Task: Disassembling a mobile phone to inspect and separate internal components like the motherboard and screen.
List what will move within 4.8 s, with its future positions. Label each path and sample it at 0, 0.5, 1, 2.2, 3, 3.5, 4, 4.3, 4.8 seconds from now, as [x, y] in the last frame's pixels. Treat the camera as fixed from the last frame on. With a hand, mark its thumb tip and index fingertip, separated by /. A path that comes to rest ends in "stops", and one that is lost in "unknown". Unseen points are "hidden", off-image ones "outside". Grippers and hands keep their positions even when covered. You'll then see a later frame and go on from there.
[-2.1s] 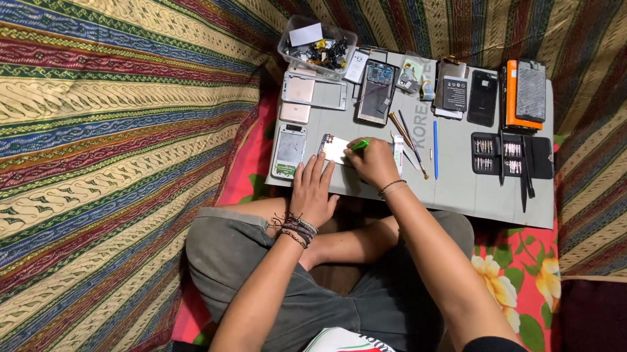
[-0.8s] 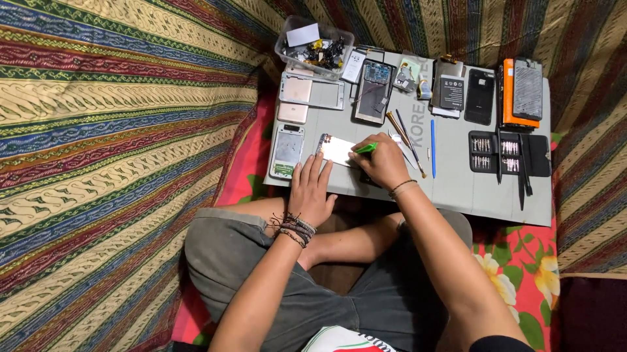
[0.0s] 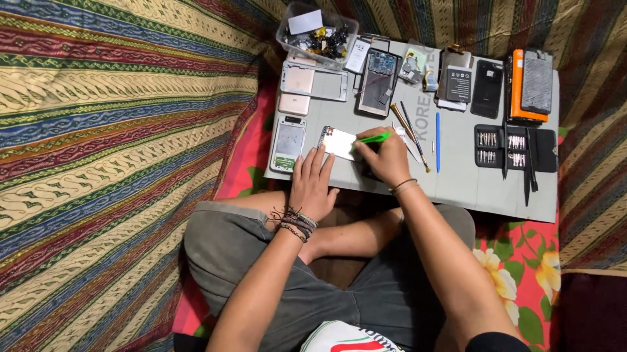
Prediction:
green plastic pry tool: [372, 140] [359, 140] [364, 140] [357, 138] [360, 142] [362, 142] [358, 142] [372, 137] [357, 143]
right hand: [356, 144]/[358, 136] [349, 148]/[349, 142] [353, 147]/[353, 143] [346, 147]/[347, 141] [349, 149]/[350, 144] [350, 150]/[351, 145] [347, 149]/[348, 145] [356, 146]/[356, 144] [345, 150]/[344, 145]

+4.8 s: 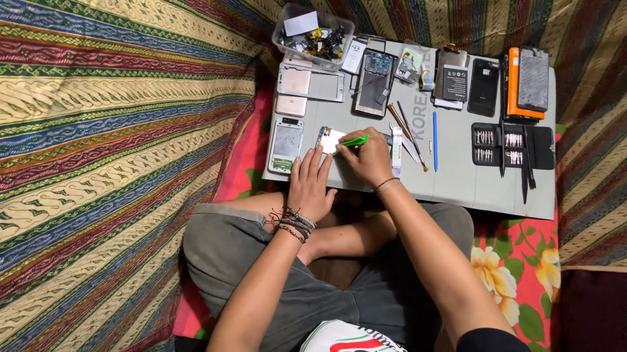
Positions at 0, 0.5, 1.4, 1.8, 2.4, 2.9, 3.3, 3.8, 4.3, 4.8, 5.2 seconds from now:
green plastic pry tool: [354, 142] [359, 143] [408, 139] [408, 130] [415, 142] stops
phone screen panel with metal back: [333, 141] [333, 141] [333, 141] [333, 141] [333, 141] [333, 141] [333, 141] [333, 141] [333, 141] [339, 143] [339, 152]
black phone frame with motherboard: [374, 159] [374, 159] [374, 159] [374, 159] [378, 153] [383, 146] [377, 140] [337, 165] [311, 181] [307, 175] [305, 183]
left hand: [334, 190]/[330, 154] [334, 191]/[331, 154] [339, 195]/[343, 161] [338, 197]/[342, 162] [338, 198]/[342, 162] [338, 198]/[342, 163] [348, 173]/[337, 148] [334, 162]/[335, 148] [307, 164]/[314, 150] [305, 159]/[315, 151] [300, 164]/[309, 158]
right hand: [342, 149]/[342, 144] [348, 151]/[347, 145] [403, 155]/[410, 148] [402, 149]/[409, 139] [364, 180]/[369, 166] [370, 170]/[375, 159] [395, 155]/[379, 146] [365, 177]/[347, 170] [352, 184]/[345, 179] [343, 163]/[358, 133] [344, 172]/[361, 141]

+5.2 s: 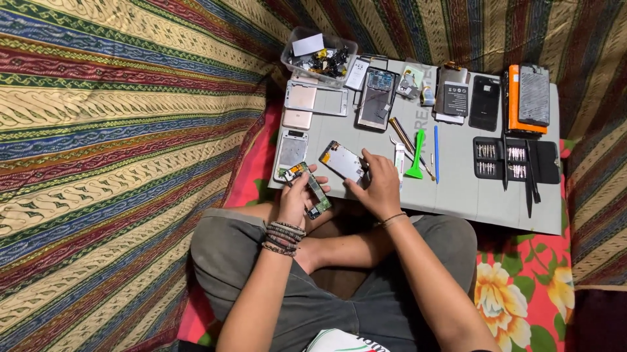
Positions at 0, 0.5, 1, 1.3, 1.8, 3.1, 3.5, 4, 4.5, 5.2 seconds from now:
phone screen panel with metal back: [344, 162] [350, 170] [341, 194] [339, 201] [352, 212] [353, 216] [355, 217] [355, 216] [354, 217] [368, 195]
black phone frame with motherboard: [308, 190] [302, 190] [306, 203] [301, 212] [314, 223] [317, 226] [319, 226] [319, 226] [318, 226] [316, 203]
left hand: [304, 173]/[314, 168] [299, 173]/[308, 165] [316, 191]/[315, 181] [312, 200]/[312, 188] [327, 213]/[324, 198] [330, 217]/[327, 201] [333, 216]/[328, 204] [332, 218]/[327, 204] [332, 218]/[328, 203] [308, 187]/[330, 171]
right hand: [347, 181]/[363, 151] [370, 170]/[383, 151] [365, 182]/[375, 158] [363, 190]/[367, 169] [360, 208]/[361, 196] [354, 210]/[356, 196] [357, 209]/[358, 198] [355, 211]/[357, 196] [355, 211]/[356, 198] [379, 197]/[377, 172]

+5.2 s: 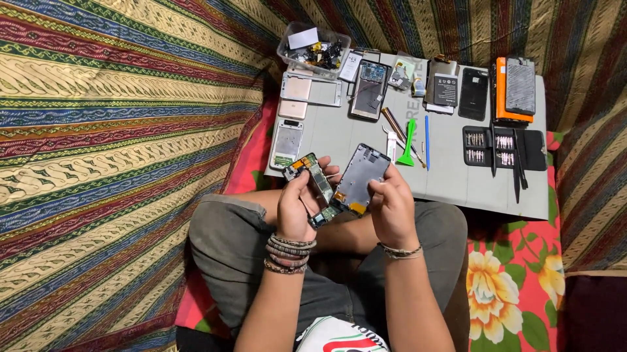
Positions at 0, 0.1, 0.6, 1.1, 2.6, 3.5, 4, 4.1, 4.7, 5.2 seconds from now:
phone screen panel with metal back: [362, 180] [362, 182] [358, 189] [340, 187] [322, 175] [320, 178] [319, 183] [317, 184] [322, 187] [322, 189]
black phone frame with motherboard: [312, 190] [314, 191] [319, 207] [319, 203] [321, 195] [322, 192] [368, 168] [369, 171] [365, 184] [375, 184]
left hand: [304, 173]/[325, 159] [304, 173]/[327, 161] [307, 190]/[334, 184] [305, 185]/[332, 170] [271, 185]/[307, 162] [277, 186]/[311, 165] [301, 181]/[295, 152] [300, 177]/[286, 148] [294, 184]/[307, 158] [303, 186]/[305, 156]
right hand: [372, 183]/[370, 159] [374, 188]/[373, 163] [368, 187]/[378, 151] [349, 189]/[360, 159] [328, 220]/[350, 181] [338, 204]/[329, 184] [380, 188]/[375, 169] [370, 191]/[378, 168] [374, 194]/[365, 168] [395, 189]/[356, 167]

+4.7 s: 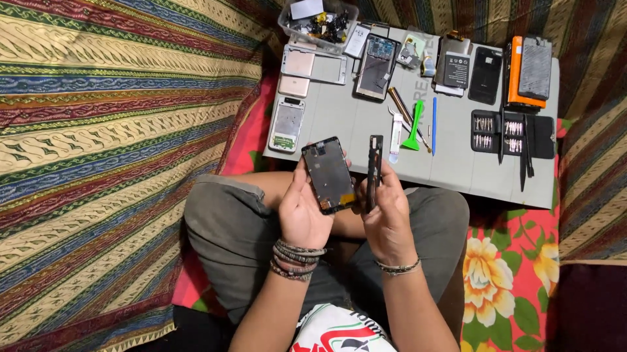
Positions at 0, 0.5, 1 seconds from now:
left hand: [300, 170]/[314, 143] [310, 174]/[312, 142] [320, 173]/[313, 150]
right hand: [384, 185]/[375, 156] [407, 182]/[366, 155] [396, 184]/[371, 163]

